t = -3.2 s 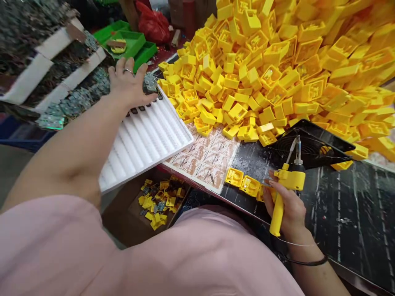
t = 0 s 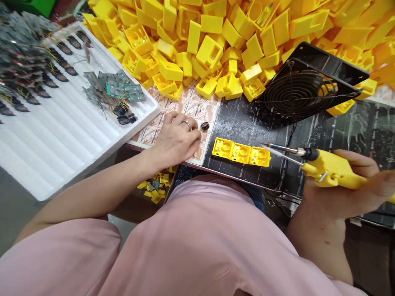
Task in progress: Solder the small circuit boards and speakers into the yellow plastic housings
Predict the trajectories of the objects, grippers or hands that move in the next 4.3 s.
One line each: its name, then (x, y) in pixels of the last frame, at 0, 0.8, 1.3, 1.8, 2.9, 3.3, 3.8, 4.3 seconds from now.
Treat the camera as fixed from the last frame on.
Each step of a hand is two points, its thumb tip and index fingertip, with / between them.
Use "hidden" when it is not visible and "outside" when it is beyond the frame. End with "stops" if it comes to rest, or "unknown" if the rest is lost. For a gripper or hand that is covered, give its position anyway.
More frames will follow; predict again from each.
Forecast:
yellow soldering iron: (343, 173) (284, 190) (283, 191) hidden (282, 184) (272, 185) (297, 186) (262, 144)
small circuit board with speaker: (199, 136) (205, 137) (206, 137) hidden hidden hidden hidden (198, 144)
left hand: (198, 137)/(194, 141) (214, 144)/(209, 148) (214, 143)/(209, 147) (214, 143)/(209, 148) (214, 139)/(211, 144) (214, 140)/(211, 143) (214, 140)/(211, 143) (196, 146)/(199, 136)
right hand: (362, 180)/(317, 142) (264, 182)/(272, 177) (257, 183)/(269, 188) unknown

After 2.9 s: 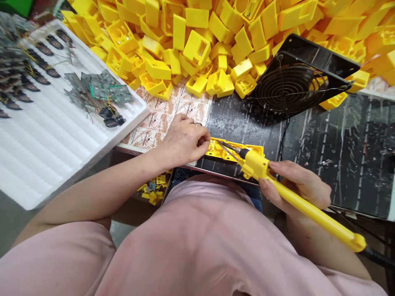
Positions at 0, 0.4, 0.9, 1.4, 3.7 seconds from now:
yellow soldering iron: (275, 183) (264, 184) (288, 185) (255, 142) hidden
left hand: (206, 138)/(205, 143) (207, 139)/(204, 142) (207, 139)/(204, 142) (189, 146)/(192, 136) (203, 149)/(199, 154)
right hand: (258, 177)/(271, 165) (244, 177)/(254, 182) (261, 180)/(275, 165) (229, 164)/(232, 146) unknown

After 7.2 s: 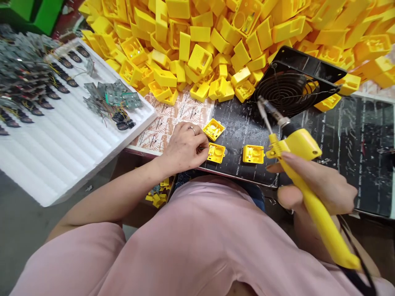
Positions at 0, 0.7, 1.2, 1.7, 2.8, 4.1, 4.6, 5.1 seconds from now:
yellow soldering iron: (299, 177) (269, 144) (251, 146) (253, 147) (262, 149) (245, 138) (217, 132) (296, 166)
yellow plastic housing: (253, 155) (252, 155) (238, 154) (237, 152) (242, 159) (238, 153) (243, 152) (249, 150)
yellow plastic housing: hidden hidden hidden (216, 134) (219, 146) (225, 148) (227, 147) (231, 146)
yellow plastic housing: hidden hidden hidden hidden (182, 126) (214, 144) stops
small circuit board with speaker: hidden hidden hidden hidden hidden hidden (135, 75) (191, 136)
right hand: (276, 185)/(279, 156) (243, 162)/(247, 151) (235, 159)/(234, 148) (234, 159)/(233, 148) (235, 167)/(239, 150) (226, 159)/(227, 142) (210, 148)/(201, 137) (274, 168)/(313, 133)

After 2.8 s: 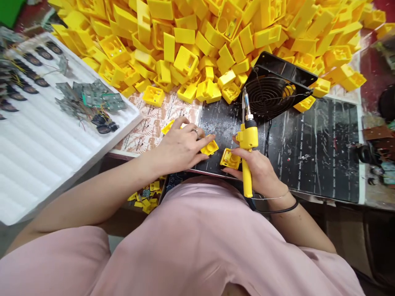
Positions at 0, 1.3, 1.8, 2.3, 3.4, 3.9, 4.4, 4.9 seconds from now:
yellow soldering iron: (248, 148) (232, 139) (205, 133) (278, 163) (253, 169) (257, 164) (262, 159) (210, 138)
yellow plastic housing: (231, 159) (226, 153) (231, 151) (236, 150) stops
yellow plastic housing: (209, 147) (214, 149) (216, 148) stops
yellow plastic housing: (170, 127) (203, 145) (203, 145) (203, 145) (203, 145) (203, 145) (203, 145) (199, 146)
small circuit board with speaker: hidden hidden (116, 75) (180, 138) (180, 138) (180, 138) (180, 138) (189, 142)
small circuit board with speaker: hidden hidden hidden (156, 115) (150, 107) stops
left hand: (208, 151)/(213, 138) (193, 122)/(182, 109) (87, 49)/(108, 60) (170, 117)/(169, 113) (194, 137)/(196, 143) (196, 136)/(192, 140) (191, 128)/(192, 118) (188, 135)/(190, 137)
right hand: (224, 166)/(227, 150) (216, 159)/(215, 142) (199, 149)/(189, 139) (259, 166)/(290, 132) (233, 170)/(244, 168) unknown

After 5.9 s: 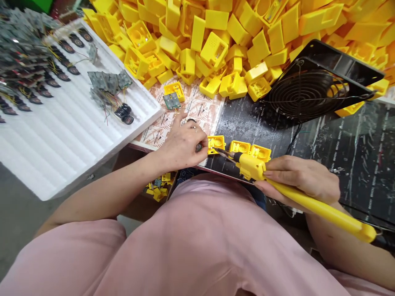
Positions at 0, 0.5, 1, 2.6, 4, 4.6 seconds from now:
yellow soldering iron: (275, 183) (271, 182) hidden (311, 158) (295, 176) (291, 172)
small circuit board with speaker: (172, 100) (172, 100) (172, 100) (203, 120) hidden hidden
left hand: (203, 145)/(202, 150) (205, 145)/(204, 148) (206, 145)/(203, 149) (208, 123)/(209, 127) (215, 136)/(211, 140) (214, 135)/(210, 141)

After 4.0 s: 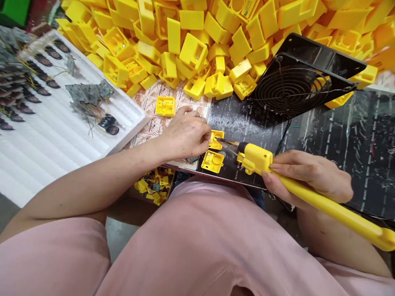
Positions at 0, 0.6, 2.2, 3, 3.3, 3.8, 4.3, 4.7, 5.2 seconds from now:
small circuit board with speaker: hidden hidden (200, 133) (201, 133) (186, 121) hidden hidden hidden hidden
left hand: (204, 139)/(201, 143) (203, 139)/(200, 144) (205, 131)/(203, 135) (206, 134)/(204, 135) (197, 120)/(195, 123) (202, 136)/(202, 141) (201, 135)/(203, 135) (205, 141)/(205, 146) (203, 140)/(203, 145)
right hand: (256, 171)/(264, 175) (257, 167)/(269, 146) unknown

